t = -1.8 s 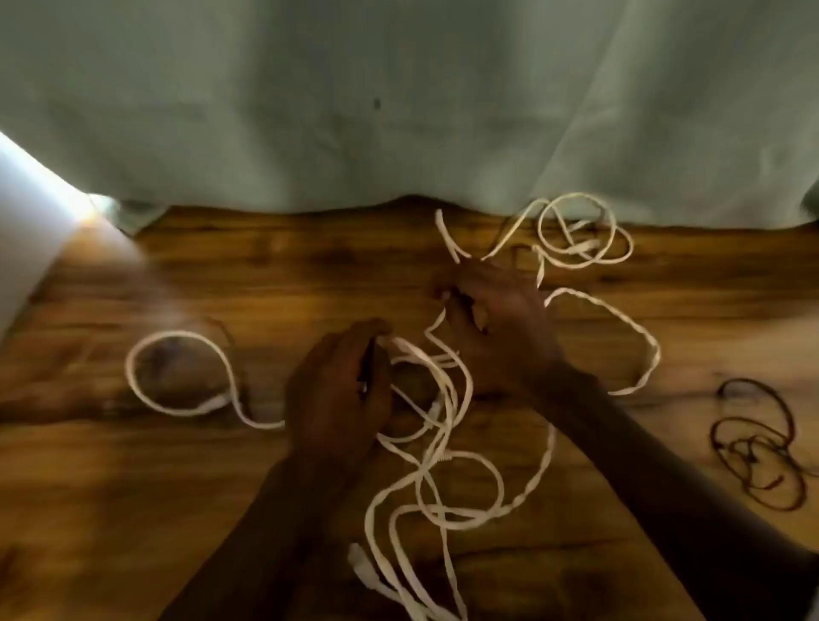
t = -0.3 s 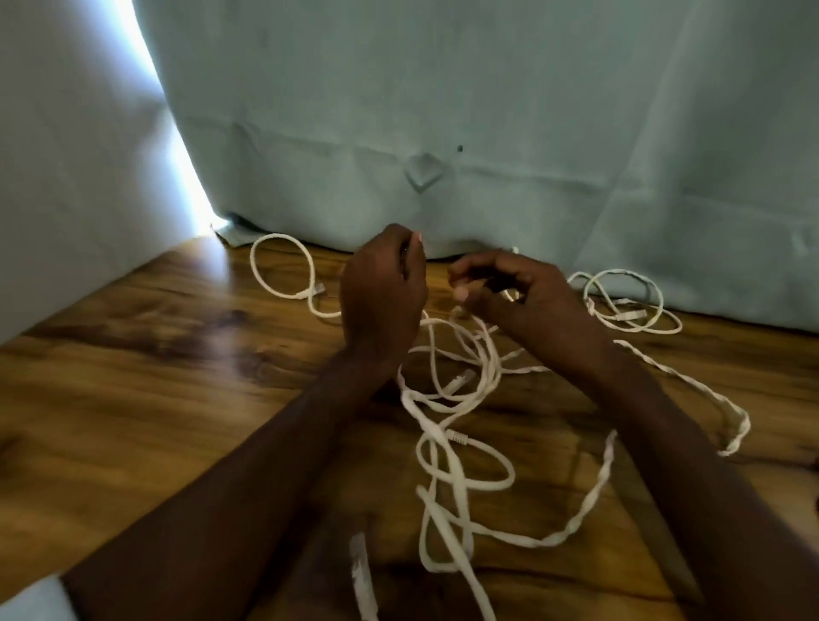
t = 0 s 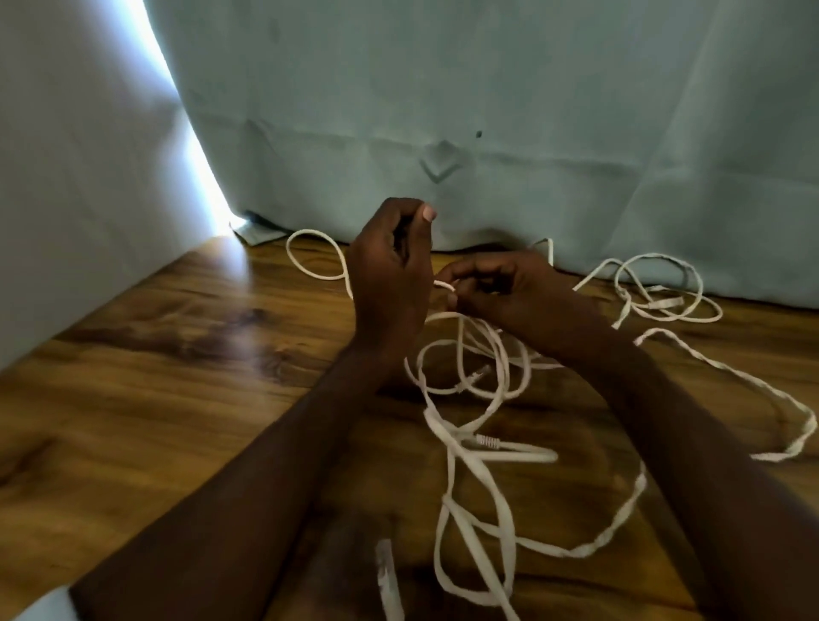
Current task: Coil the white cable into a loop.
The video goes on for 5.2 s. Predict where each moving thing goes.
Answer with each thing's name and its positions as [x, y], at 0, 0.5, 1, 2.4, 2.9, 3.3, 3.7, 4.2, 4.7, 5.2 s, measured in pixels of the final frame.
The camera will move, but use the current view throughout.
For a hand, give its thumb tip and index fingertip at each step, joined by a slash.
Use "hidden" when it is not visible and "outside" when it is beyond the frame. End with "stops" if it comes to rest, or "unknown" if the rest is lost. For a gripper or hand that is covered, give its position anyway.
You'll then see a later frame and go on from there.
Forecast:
smooth white ethernet cable: [443, 284] [537, 208] [512, 297] [592, 237] [532, 272] [480, 276] [477, 282] [503, 260] [523, 247] [513, 240]
left hand: [418, 212]/[423, 218] [429, 256]/[428, 257] [408, 249]/[409, 274] [470, 197]/[508, 191] [505, 247]/[514, 280] [450, 222]/[472, 245] [429, 197]/[464, 218] [496, 239]/[515, 276] [505, 250]/[523, 283] [504, 237]/[540, 263]
right hand: [452, 297]/[440, 284] [577, 215]/[565, 201] [557, 307]/[542, 259] [495, 286]/[503, 295] [517, 267]/[519, 263] [506, 271]/[490, 256] [491, 284]/[480, 267] [532, 255]/[516, 243] [544, 242]/[532, 238] [550, 235]/[530, 227]

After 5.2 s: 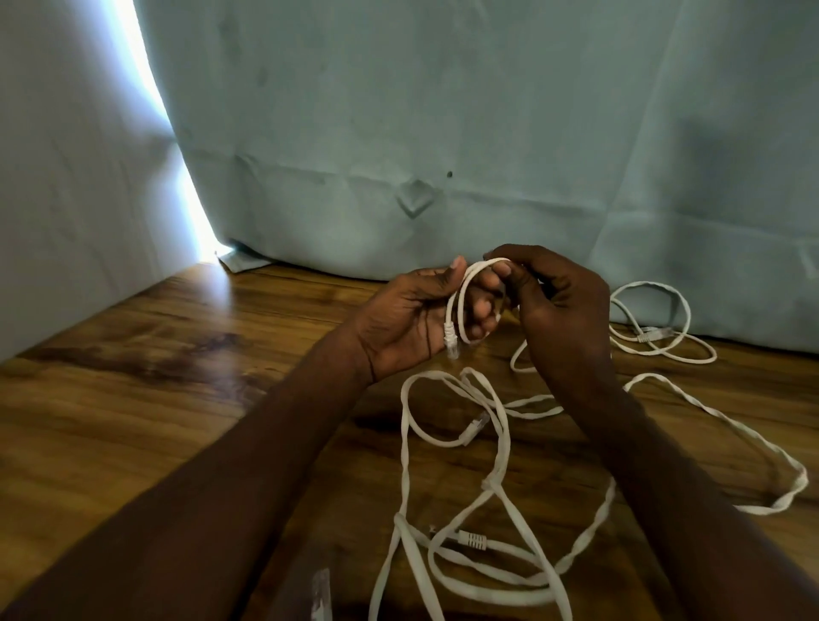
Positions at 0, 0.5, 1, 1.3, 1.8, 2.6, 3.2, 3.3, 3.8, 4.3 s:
smooth white ethernet cable: [473, 269] [438, 300] [482, 277] [483, 270] [485, 279] [443, 320] [482, 279] [476, 274] [422, 272] [477, 257]
left hand: [466, 266]/[499, 291] [376, 227]/[392, 226] [464, 265]/[478, 304] [477, 258]/[486, 295] [475, 258]/[462, 284] [443, 237]/[455, 268] [469, 258]/[478, 286] [459, 253]/[472, 271] [408, 226]/[442, 234] [450, 243]/[482, 246]
right hand: [508, 265]/[490, 257] [475, 298]/[454, 287] [498, 275]/[498, 267] [516, 267]/[500, 267] [502, 271]/[486, 292] [431, 355]/[433, 356] [515, 257]/[503, 272] [506, 265]/[487, 289] [440, 315]/[443, 333] [503, 245]/[481, 325]

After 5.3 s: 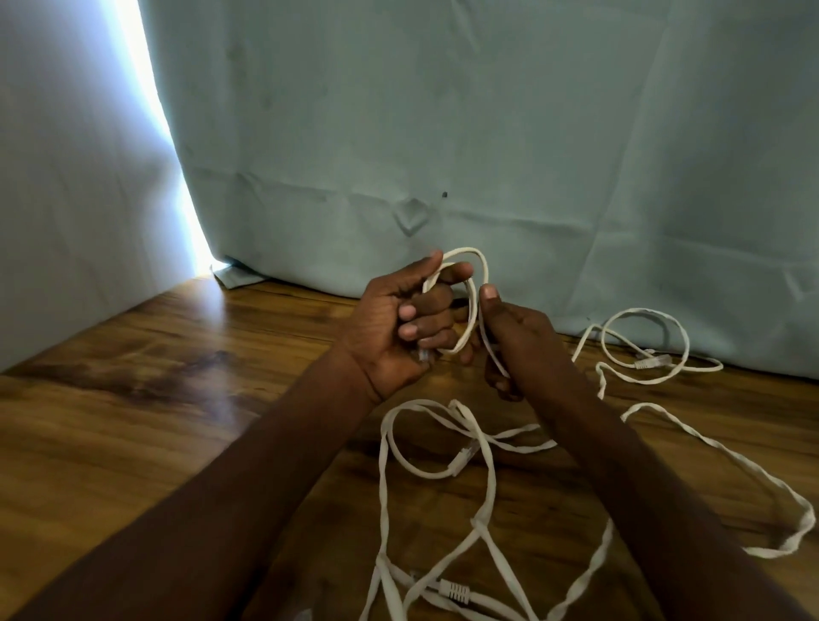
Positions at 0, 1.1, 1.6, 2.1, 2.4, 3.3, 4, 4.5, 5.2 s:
smooth white ethernet cable: [466, 289] [494, 295] [424, 293] [415, 310] [421, 343] [456, 329] [460, 328] [393, 295] [452, 327]
left hand: [442, 262]/[472, 281] [479, 285]/[481, 313] [408, 254]/[428, 243] [425, 265]/[441, 280] [442, 306]/[438, 356] [446, 288]/[435, 315] [451, 284]/[423, 311] [354, 239]/[374, 257] [452, 293]/[451, 354]
right hand: [491, 281]/[465, 337] [489, 294]/[476, 330] [432, 340]/[442, 369] [429, 350]/[418, 342] [428, 337]/[426, 331] [471, 302]/[453, 303] [476, 295]/[456, 334] [426, 375]/[427, 374] [467, 318]/[470, 298]

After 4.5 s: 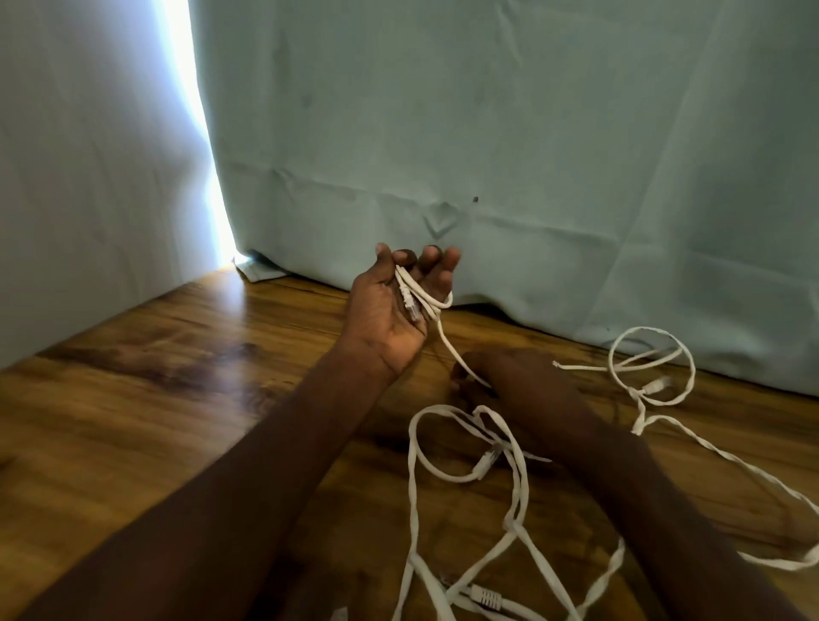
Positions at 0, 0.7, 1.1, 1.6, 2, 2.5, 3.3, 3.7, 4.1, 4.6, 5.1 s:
smooth white ethernet cable: [425, 297] [483, 331] [496, 333] [493, 341] [501, 345] [509, 351] [496, 333] [492, 336] [443, 296] [454, 344] [465, 340]
left hand: [389, 241]/[410, 260] [485, 298]/[480, 358] [492, 294]/[499, 324] [492, 304]/[511, 332] [515, 295]/[522, 328] [512, 297]/[493, 333] [488, 281]/[473, 322] [495, 286]/[476, 321] [396, 257]/[403, 276] [458, 270]/[462, 305] [475, 303]/[464, 357]
right hand: [453, 377]/[453, 377] [500, 323]/[504, 304] [534, 293]/[507, 289] [531, 300]/[506, 314] [534, 309]/[522, 308] [529, 299]/[510, 322] [508, 302]/[495, 313] [515, 304]/[502, 291] [465, 356]/[465, 361] [478, 361]/[452, 344] [506, 330]/[501, 313]

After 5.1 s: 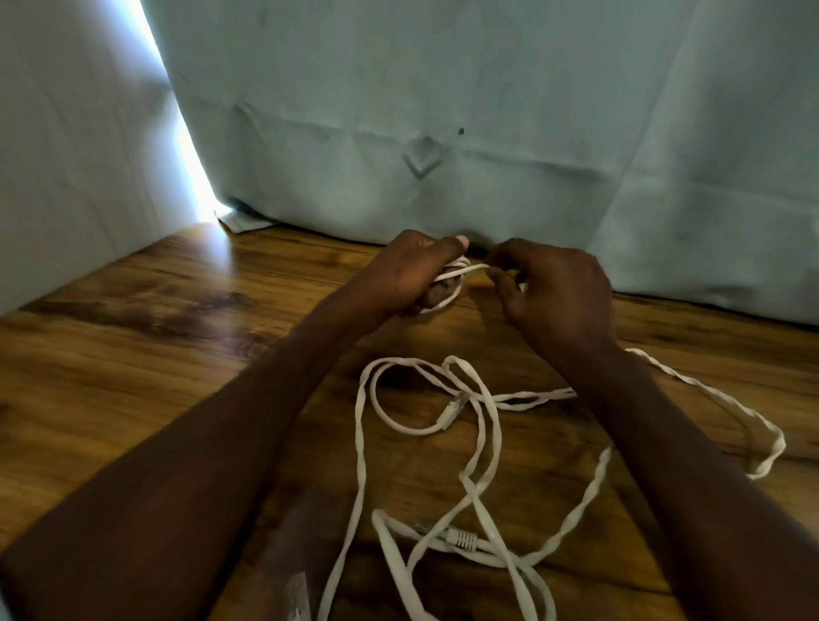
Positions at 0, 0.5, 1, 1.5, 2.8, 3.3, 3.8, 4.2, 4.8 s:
smooth white ethernet cable: [452, 275] [446, 281] [439, 271] [418, 262] [427, 262] [425, 251] [411, 226] [434, 181] [377, 170]
twisted white ethernet cable: [470, 487] [470, 487] [470, 487] [519, 387] [585, 422] [552, 355] [524, 334] [558, 367] [558, 367]
left hand: [461, 236]/[451, 293] [432, 240]/[437, 270] [420, 240]/[429, 267] [395, 234]/[406, 257] [410, 236]/[419, 264] [401, 233]/[411, 258] [384, 212]/[396, 236] [403, 165]/[420, 219] [352, 161]/[369, 205]
right hand: [493, 263]/[487, 246] [480, 266]/[467, 258] [450, 357]/[426, 343] [492, 355]/[489, 338] outside/[528, 612] [521, 331]/[532, 338] [510, 287]/[507, 292] [461, 222]/[444, 191] [537, 221]/[518, 208]

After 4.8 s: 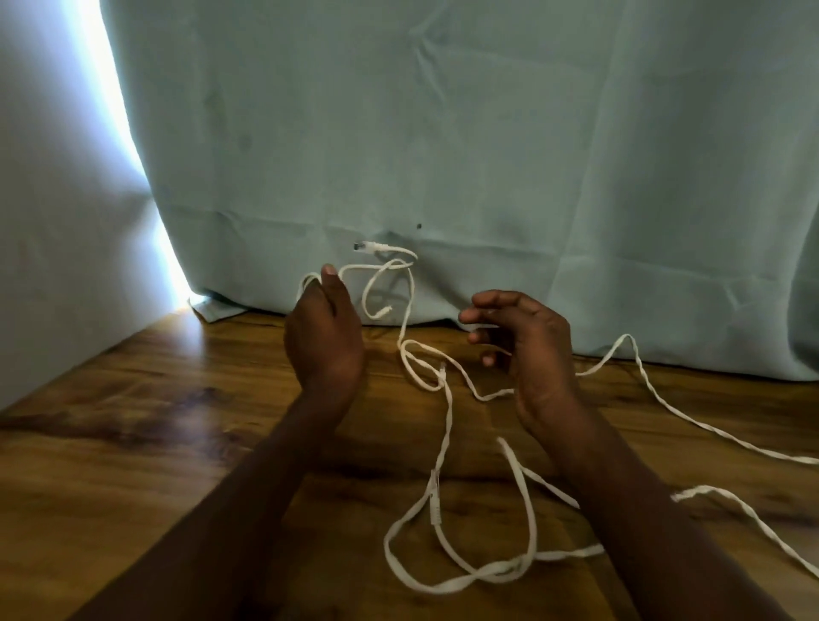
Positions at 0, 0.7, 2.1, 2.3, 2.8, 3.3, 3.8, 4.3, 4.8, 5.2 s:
smooth white ethernet cable: [346, 270] [381, 270] [395, 298] [421, 301] [430, 316] [412, 318] [399, 322] [401, 330] [416, 352] [422, 348]
left hand: [322, 266]/[340, 300] [402, 269]/[384, 283] [395, 296]/[384, 323] [412, 290]/[410, 328] [409, 287]/[413, 310] [386, 288]/[392, 307] [377, 299]/[381, 319] [381, 297]/[415, 326] [426, 306]/[435, 357] [425, 303]/[440, 342]
right hand: [493, 309]/[475, 299] [464, 345]/[459, 314] [513, 285]/[499, 272] [462, 306]/[460, 284] [468, 311]/[459, 290] [446, 333]/[437, 301] [409, 353]/[403, 319] [391, 367]/[392, 342] [426, 338]/[443, 320] [424, 332]/[434, 310]

